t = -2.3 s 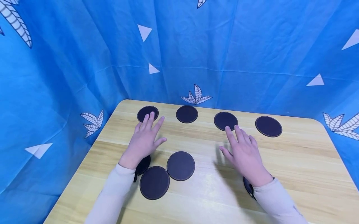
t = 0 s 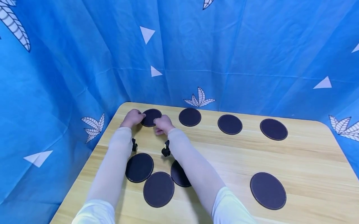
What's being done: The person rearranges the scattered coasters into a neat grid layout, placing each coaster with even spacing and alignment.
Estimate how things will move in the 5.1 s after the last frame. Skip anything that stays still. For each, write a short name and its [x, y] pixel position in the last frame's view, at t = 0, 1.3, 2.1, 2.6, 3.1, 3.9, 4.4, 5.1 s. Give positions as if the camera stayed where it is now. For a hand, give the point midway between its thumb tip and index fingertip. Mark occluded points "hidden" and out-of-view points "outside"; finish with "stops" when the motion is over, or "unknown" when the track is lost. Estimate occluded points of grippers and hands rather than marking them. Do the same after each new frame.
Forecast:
round black coaster: [151, 118] [154, 115] [163, 125] [167, 130] [170, 134] [170, 137] stops
left hand: [141, 115] [143, 113] [151, 123] [156, 128] [159, 131] [160, 135] stops
right hand: [155, 118] [161, 114] [169, 122] [172, 127] [176, 131] [176, 134] [178, 135] [181, 136]

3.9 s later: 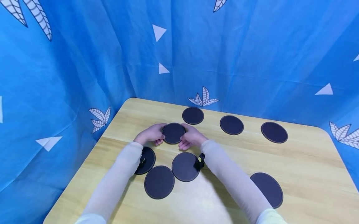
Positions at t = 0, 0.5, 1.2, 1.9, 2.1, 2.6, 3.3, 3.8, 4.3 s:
left hand: [164, 130] [164, 130] [164, 131] [163, 131] [163, 129] [166, 128] [172, 148] [171, 164] [173, 167]
right hand: [179, 131] [181, 131] [184, 133] [184, 134] [185, 133] [188, 134] [196, 148] [200, 162] [197, 171]

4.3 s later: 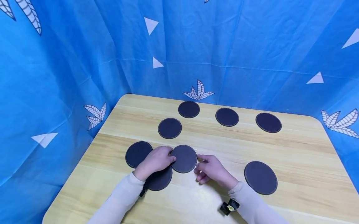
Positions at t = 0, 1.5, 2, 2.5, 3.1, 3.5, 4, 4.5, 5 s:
round black coaster: [183, 159] [190, 151] [192, 148] [195, 142] [197, 139] [197, 136] [197, 134] stops
left hand: [170, 159] [178, 146] [180, 143] [182, 137] [185, 134] [186, 131] stops
right hand: [195, 162] [198, 149] [201, 147] [204, 140] [206, 138] [206, 135] [206, 133] [203, 132] [202, 132]

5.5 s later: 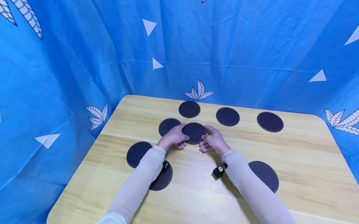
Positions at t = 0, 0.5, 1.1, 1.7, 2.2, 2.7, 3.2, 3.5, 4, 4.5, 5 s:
round black coaster: [262, 177] [262, 177] [262, 177] [262, 177] [262, 177] [262, 177] [262, 177] [262, 177] [259, 177] [256, 173] [253, 167]
left hand: [185, 131] [185, 131] [184, 131] [192, 133] [208, 146] [224, 158] [237, 167] [240, 168] [246, 169] [241, 166] [237, 169]
right hand: [201, 131] [201, 131] [202, 131] [212, 136] [217, 143] [237, 151] [260, 165] [274, 172] [271, 175] [269, 175] [265, 167]

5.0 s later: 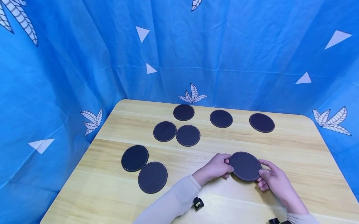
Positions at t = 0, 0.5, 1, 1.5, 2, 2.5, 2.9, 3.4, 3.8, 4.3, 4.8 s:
round black coaster: [246, 166] [242, 158] [235, 154] [227, 150] [225, 146] [223, 145] [220, 143] [218, 140] [217, 139] stops
left hand: [230, 169] [228, 156] [222, 150] [215, 146] [213, 143] [211, 141] [209, 140] [207, 137] [206, 137] [204, 138] [203, 138]
right hand: [257, 167] [253, 157] [245, 152] [236, 148] [235, 145] [232, 144] [229, 142] [227, 139] [226, 138] [224, 137] [222, 136]

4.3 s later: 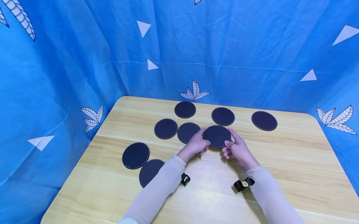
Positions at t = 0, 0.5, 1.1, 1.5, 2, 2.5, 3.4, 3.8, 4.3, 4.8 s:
round black coaster: [154, 175] [154, 175] [154, 175] [154, 175] [154, 175] [154, 175] [154, 175] [156, 175] [165, 169] [170, 171]
left hand: [206, 136] [205, 136] [204, 136] [205, 136] [205, 136] [205, 138] [160, 158] [152, 163] [155, 161] [160, 161]
right hand: [226, 135] [224, 135] [222, 136] [222, 136] [223, 136] [218, 138] [196, 165] [191, 172] [187, 171] [180, 172]

